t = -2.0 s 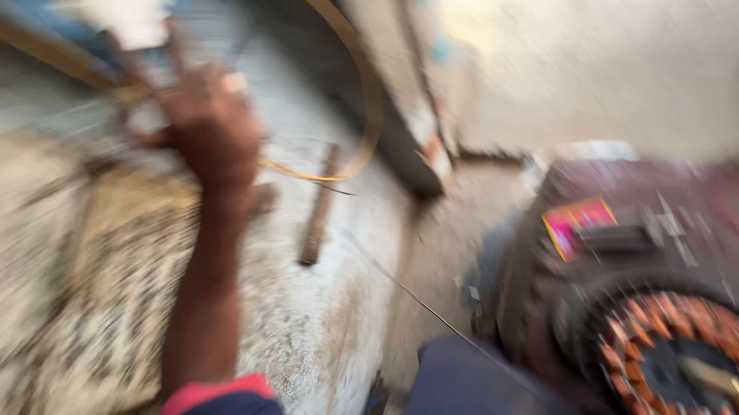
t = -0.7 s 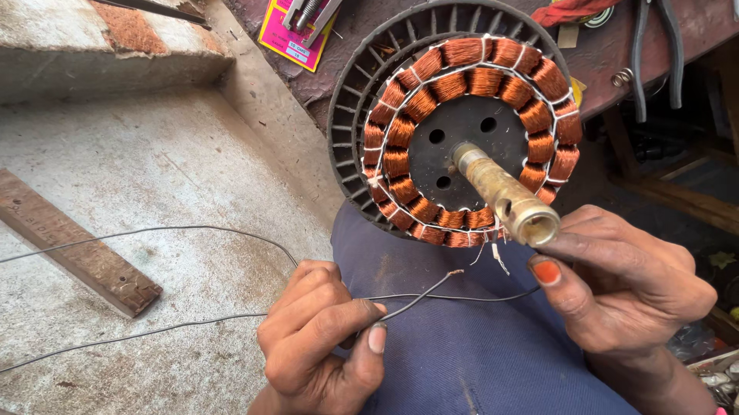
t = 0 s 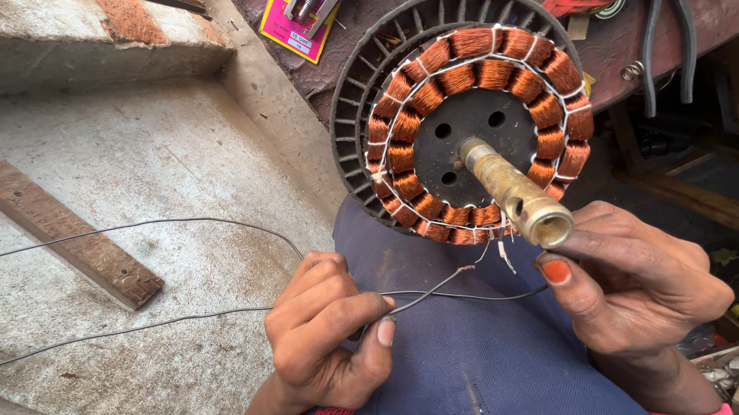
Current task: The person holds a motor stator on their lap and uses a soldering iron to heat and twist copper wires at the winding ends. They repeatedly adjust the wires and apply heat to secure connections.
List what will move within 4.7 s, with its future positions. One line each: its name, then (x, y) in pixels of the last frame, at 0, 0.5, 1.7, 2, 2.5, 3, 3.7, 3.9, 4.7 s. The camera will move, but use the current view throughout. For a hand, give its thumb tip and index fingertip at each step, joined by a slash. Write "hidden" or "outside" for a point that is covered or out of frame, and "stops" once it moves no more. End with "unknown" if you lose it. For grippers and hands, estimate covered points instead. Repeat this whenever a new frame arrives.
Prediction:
thin black test wire: (237, 222) (241, 221) (242, 213) (242, 212) (236, 213) (237, 210) (238, 212) (242, 214) (121, 257)
thin black test wire: (240, 309) (241, 309) (241, 309) (241, 307) (234, 309) (235, 314) (235, 331) (235, 328) hidden
left hand: (388, 318)/(385, 303) (390, 310)/(389, 298) (397, 312)/(396, 293) (399, 312)/(398, 297) (386, 312)/(384, 294) (397, 298)/(394, 283) (394, 293)/(390, 278) (372, 295)/(368, 277) (231, 243)/(204, 237)
right hand: (548, 261)/(556, 238) (549, 260)/(556, 235) (563, 260)/(573, 242) (563, 261)/(571, 243) (562, 262)/(567, 242) (566, 294)/(565, 268) (578, 239)/(578, 229) (557, 248)/(561, 235) (538, 230)/(571, 213)

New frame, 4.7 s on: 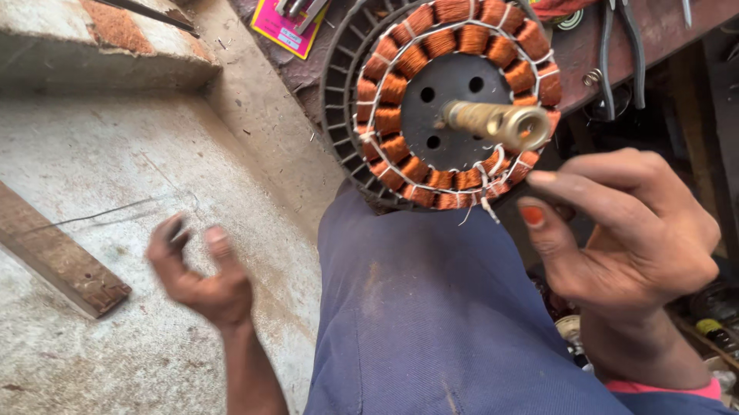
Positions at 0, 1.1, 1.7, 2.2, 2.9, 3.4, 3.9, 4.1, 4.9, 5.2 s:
left hand: (210, 231)/(182, 224) (491, 199)/(520, 190) (516, 198)/(538, 183) (518, 195)/(528, 175) (527, 195)/(534, 166) (520, 191)/(515, 166) (512, 190)/(515, 168) (517, 191)/(513, 172) (515, 200)/(519, 173) (518, 210)/(519, 175)
right hand: (517, 194)/(546, 174) (532, 207)/(552, 177) (539, 204)/(573, 184) (547, 191)/(584, 167) (526, 192)/(567, 172) (527, 194)/(573, 161) (552, 172)/(564, 161) (563, 182)/(584, 163) (530, 184)/(553, 164) (549, 190)/(565, 172)

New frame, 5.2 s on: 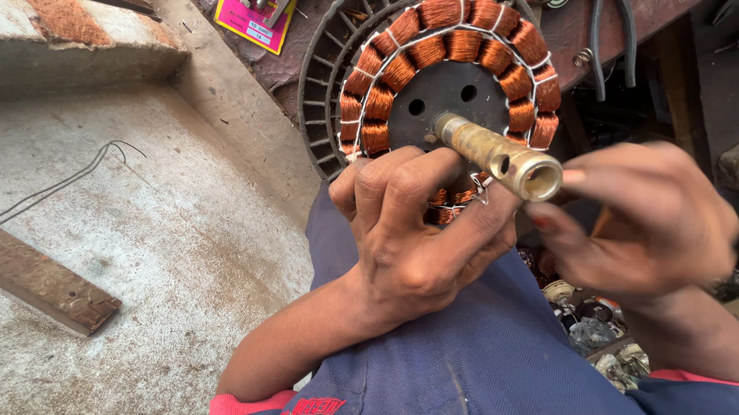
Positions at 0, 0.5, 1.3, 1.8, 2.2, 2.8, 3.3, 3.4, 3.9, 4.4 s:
right hand: (546, 191)/(561, 173) (545, 204)/(545, 181) (547, 197)/(559, 171) (537, 214)/(543, 182) (525, 192)/(550, 175) (533, 195)/(543, 177) (533, 214)/(557, 174) (529, 214)/(551, 175) (535, 201)/(541, 174) (538, 208)/(553, 173)

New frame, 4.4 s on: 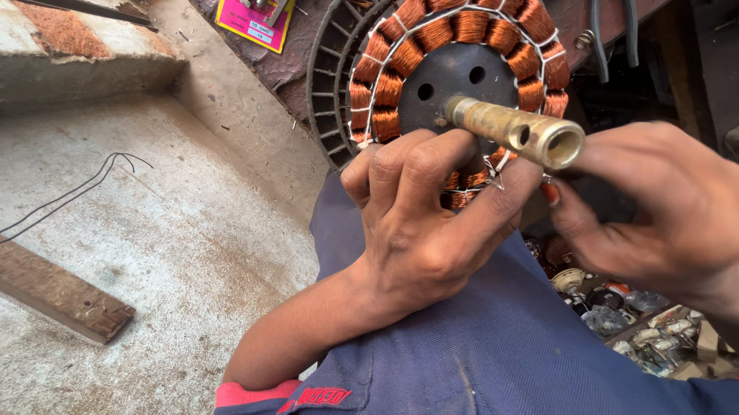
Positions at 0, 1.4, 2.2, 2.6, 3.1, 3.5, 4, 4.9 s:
left hand: (527, 189)/(539, 155) (522, 191)/(539, 155) (529, 191)/(537, 158) (522, 189)/(539, 155) (521, 188)/(540, 154) (521, 195)/(539, 157) (526, 191)/(544, 159) (526, 236)/(498, 167)
right hand: (553, 184)/(567, 147) (552, 180)/(567, 145) (551, 168)/(560, 142) (563, 177)/(566, 148) (573, 173)/(558, 168) (557, 171)/(556, 155) (565, 185)/(573, 160) (546, 191)/(564, 135)

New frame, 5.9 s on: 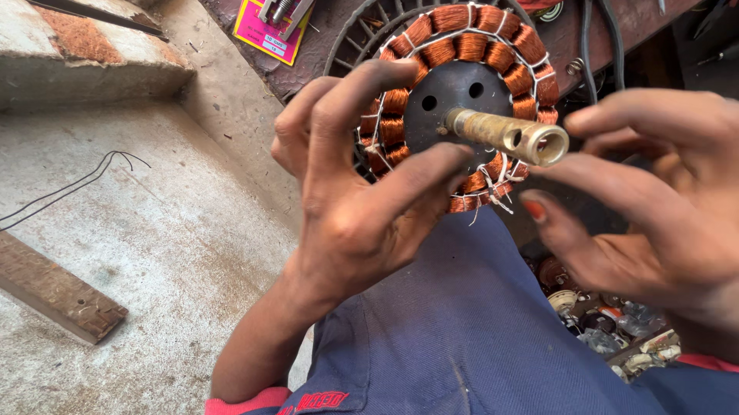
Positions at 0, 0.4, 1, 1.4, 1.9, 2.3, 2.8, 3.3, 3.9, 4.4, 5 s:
left hand: (469, 173)/(467, 150) (500, 186)/(522, 158) (502, 185)/(527, 158) (512, 179)/(538, 138) (503, 174)/(511, 147) (517, 185)/(524, 146) (507, 183)/(533, 142) (513, 182)/(534, 147) (518, 179)/(514, 140) (528, 182)/(529, 131) (507, 205)/(525, 182)
right hand: (545, 208)/(557, 161) (517, 176)/(538, 143) (501, 191)/(522, 165) (504, 183)/(535, 158) (529, 172)/(554, 149) (514, 188)/(541, 147) (504, 180)/(530, 153) (507, 184)/(535, 165) (528, 173)/(553, 151) (528, 170)/(554, 147) (531, 190)/(552, 160)

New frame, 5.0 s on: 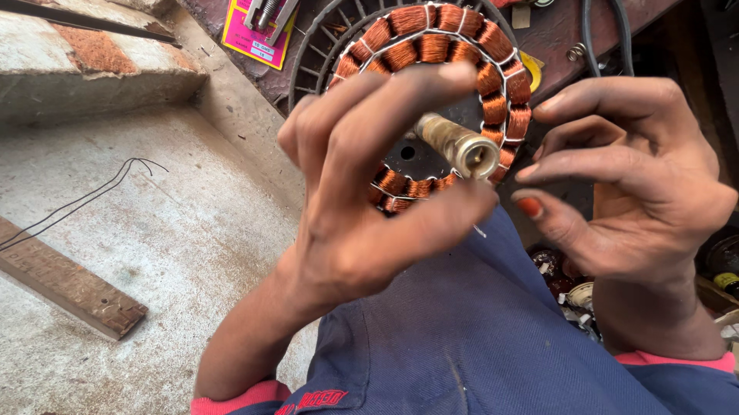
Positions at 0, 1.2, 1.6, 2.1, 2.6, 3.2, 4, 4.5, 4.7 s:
left hand: (479, 207)/(494, 183) (492, 201)/(494, 174) (494, 191)/(485, 164) (498, 188)/(487, 156) (487, 194)/(491, 165) (491, 183)/(495, 159) (488, 187)/(474, 158) (492, 170)/(512, 150) (478, 183)/(504, 153)
right hand: (511, 188)/(532, 157) (483, 192)/(503, 164) (510, 187)/(532, 164) (507, 174)/(516, 156) (507, 175)/(531, 153) (502, 178)/(527, 150) (497, 189)/(527, 156) (500, 207)/(515, 193) (493, 215)/(500, 198)

